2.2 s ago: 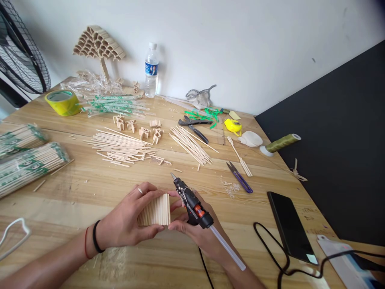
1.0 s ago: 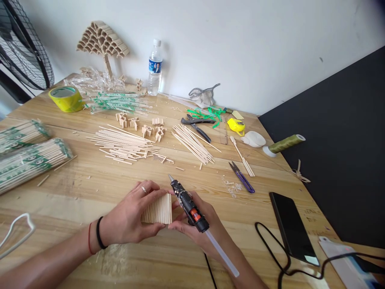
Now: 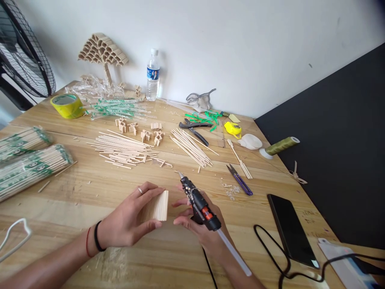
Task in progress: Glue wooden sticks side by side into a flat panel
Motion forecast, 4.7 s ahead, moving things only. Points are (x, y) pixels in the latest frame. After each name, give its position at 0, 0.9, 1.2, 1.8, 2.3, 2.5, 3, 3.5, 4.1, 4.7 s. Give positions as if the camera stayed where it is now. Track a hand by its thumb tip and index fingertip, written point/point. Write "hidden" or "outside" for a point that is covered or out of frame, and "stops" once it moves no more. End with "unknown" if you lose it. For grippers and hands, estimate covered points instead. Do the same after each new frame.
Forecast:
black hot glue gun: (200, 204) (197, 199) (191, 200) (185, 202) (184, 202) (185, 202) (177, 206) (175, 207) (203, 193) (199, 194)
left hand: (162, 223)/(170, 193) (156, 216)/(163, 192) (157, 215)/(163, 192) (157, 215)/(163, 199) (158, 214)/(164, 199) (157, 215)/(163, 199) (157, 216)/(164, 197) (157, 214)/(164, 199) (156, 214)/(162, 197) (160, 214)/(164, 197)
right hand: (171, 218)/(178, 191) (181, 202)/(179, 197) (177, 205)/(175, 199) (173, 208)/(172, 204) (173, 209)/(168, 202) (171, 212)/(170, 203) (168, 219)/(168, 204) (168, 217)/(169, 208) (184, 196)/(184, 191) (182, 199)/(183, 195)

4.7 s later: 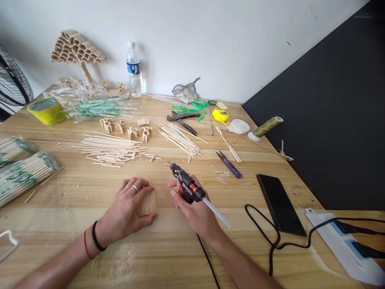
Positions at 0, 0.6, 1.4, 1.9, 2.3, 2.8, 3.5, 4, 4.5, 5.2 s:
flat panel of wooden sticks: (146, 202) (134, 193) (118, 182) (116, 180) (121, 186) (125, 195) (118, 190) (114, 185) (125, 196) (125, 196)
black hot glue gun: (188, 184) (188, 183) (182, 183) (183, 180) (180, 181) (173, 188) (166, 197) (170, 192) (165, 194) (162, 208)
left hand: (153, 208)/(155, 191) (146, 200)/(146, 184) (109, 169)/(126, 164) (105, 163)/(127, 162) (109, 166)/(133, 169) (123, 194)/(138, 178) (108, 198)/(131, 175) (110, 189)/(127, 170) (129, 205)/(139, 183) (132, 206)/(141, 185)
right hand: (171, 190)/(173, 187) (173, 189)/(175, 188) (172, 186)/(179, 192) (179, 185)/(181, 183) (177, 187)/(178, 185) (169, 192)/(176, 199) (162, 202)/(170, 206) (167, 195)/(176, 204) (165, 203)/(166, 208) (163, 217)/(171, 224)

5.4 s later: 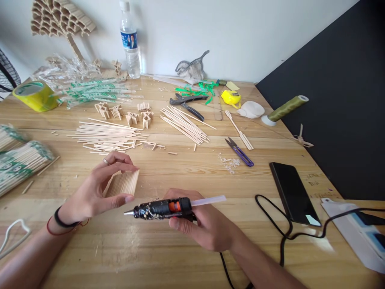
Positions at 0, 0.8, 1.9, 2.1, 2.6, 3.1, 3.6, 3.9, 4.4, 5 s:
flat panel of wooden sticks: (123, 185) (123, 183) (123, 180) (124, 179) (145, 200) (149, 204) (150, 208) (149, 208) (154, 201) (163, 201)
black hot glue gun: (164, 209) (184, 174) (176, 178) (174, 179) (165, 175) stops
left hand: (133, 194)/(140, 173) (129, 179)/(137, 167) (112, 158)/(140, 164) (114, 156)/(141, 164) (155, 227)/(162, 181) (159, 220)/(162, 184) (156, 221)/(160, 188) (158, 222)/(162, 189) (151, 234)/(151, 179) (146, 232)/(150, 178)
right hand: (167, 221)/(174, 222) (182, 178)/(187, 194) (185, 185)/(176, 178) (187, 187)/(177, 177) (163, 221)/(164, 180) (155, 227)/(160, 186) (157, 228)/(161, 190) (156, 230)/(160, 191) (159, 226)/(163, 183) (173, 219)/(169, 184)

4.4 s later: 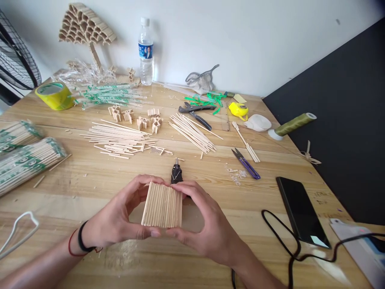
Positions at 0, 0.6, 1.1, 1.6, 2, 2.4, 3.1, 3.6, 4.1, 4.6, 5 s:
flat panel of wooden sticks: (162, 206) (171, 207) (170, 206) (170, 214) (172, 193) (172, 213) (166, 213) (168, 214) (168, 213) (168, 212) (167, 202)
left hand: (159, 239)/(162, 183) (154, 236)/(161, 182) (152, 232)/(161, 182) (151, 240)/(163, 189) (157, 211)/(167, 215) (169, 224)/(165, 242) (170, 217)/(146, 239) (168, 211)/(145, 239) (166, 212)/(145, 237) (160, 212)/(143, 239) (162, 199)/(144, 221)
right hand: (165, 231)/(171, 188) (179, 225)/(178, 190) (181, 221)/(178, 189) (184, 198)/(190, 211) (191, 188)/(190, 198) (166, 215)/(174, 211) (169, 208)/(178, 220) (178, 198)/(183, 219) (168, 211)/(180, 217) (178, 198)/(184, 216) (181, 199)/(182, 216)

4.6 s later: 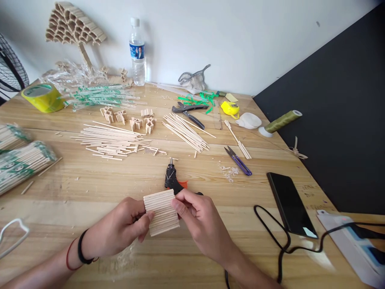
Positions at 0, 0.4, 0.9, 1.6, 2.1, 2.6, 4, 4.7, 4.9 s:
flat panel of wooden sticks: (162, 212) (161, 202) (162, 202) (162, 201) (163, 200) (157, 215) (113, 177) (145, 174) (144, 174)
black hot glue gun: (174, 181) (174, 181) (174, 181) (174, 181) (174, 181) (174, 181) (172, 187) (183, 179) (182, 187)
left hand: (154, 213)/(138, 241) (156, 199)/(138, 223) (150, 197)/(140, 224) (149, 195)/(137, 219) (152, 205)/(151, 215) (150, 206)/(134, 220) (106, 183)/(106, 194) (137, 179)/(148, 173) (136, 177)/(146, 172)
right hand: (171, 198)/(178, 215) (174, 198)/(176, 215) (174, 197)/(178, 215) (175, 198)/(178, 214) (176, 193)/(174, 206) (178, 198)/(183, 219) (185, 199)/(176, 184) (184, 188)/(176, 193) (185, 194)/(179, 198)

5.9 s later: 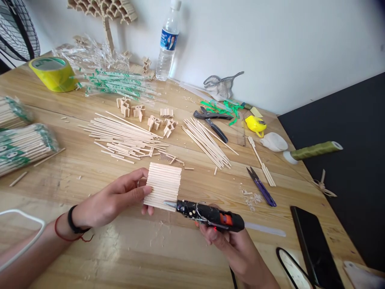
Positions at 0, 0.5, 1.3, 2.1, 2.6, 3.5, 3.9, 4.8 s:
flat panel of wooden sticks: (163, 186) (164, 194) (157, 211) (160, 211) (159, 223) (160, 199) (160, 189) (158, 189)
black hot glue gun: (211, 216) (211, 214) (229, 216) (221, 215) (216, 218) (212, 223) (228, 215) (211, 220)
left hand: (154, 188)/(160, 192) (156, 194)/(161, 203) (154, 197)/(160, 205) (153, 208)/(163, 206) (155, 216)/(167, 215) unknown
right hand: (208, 227)/(202, 233) (209, 225)/(205, 234) (227, 227)/(213, 230) (213, 223)/(209, 231) (203, 226)/(204, 231) (205, 228)/(208, 239) (224, 224)/(213, 227) (208, 226)/(207, 237)

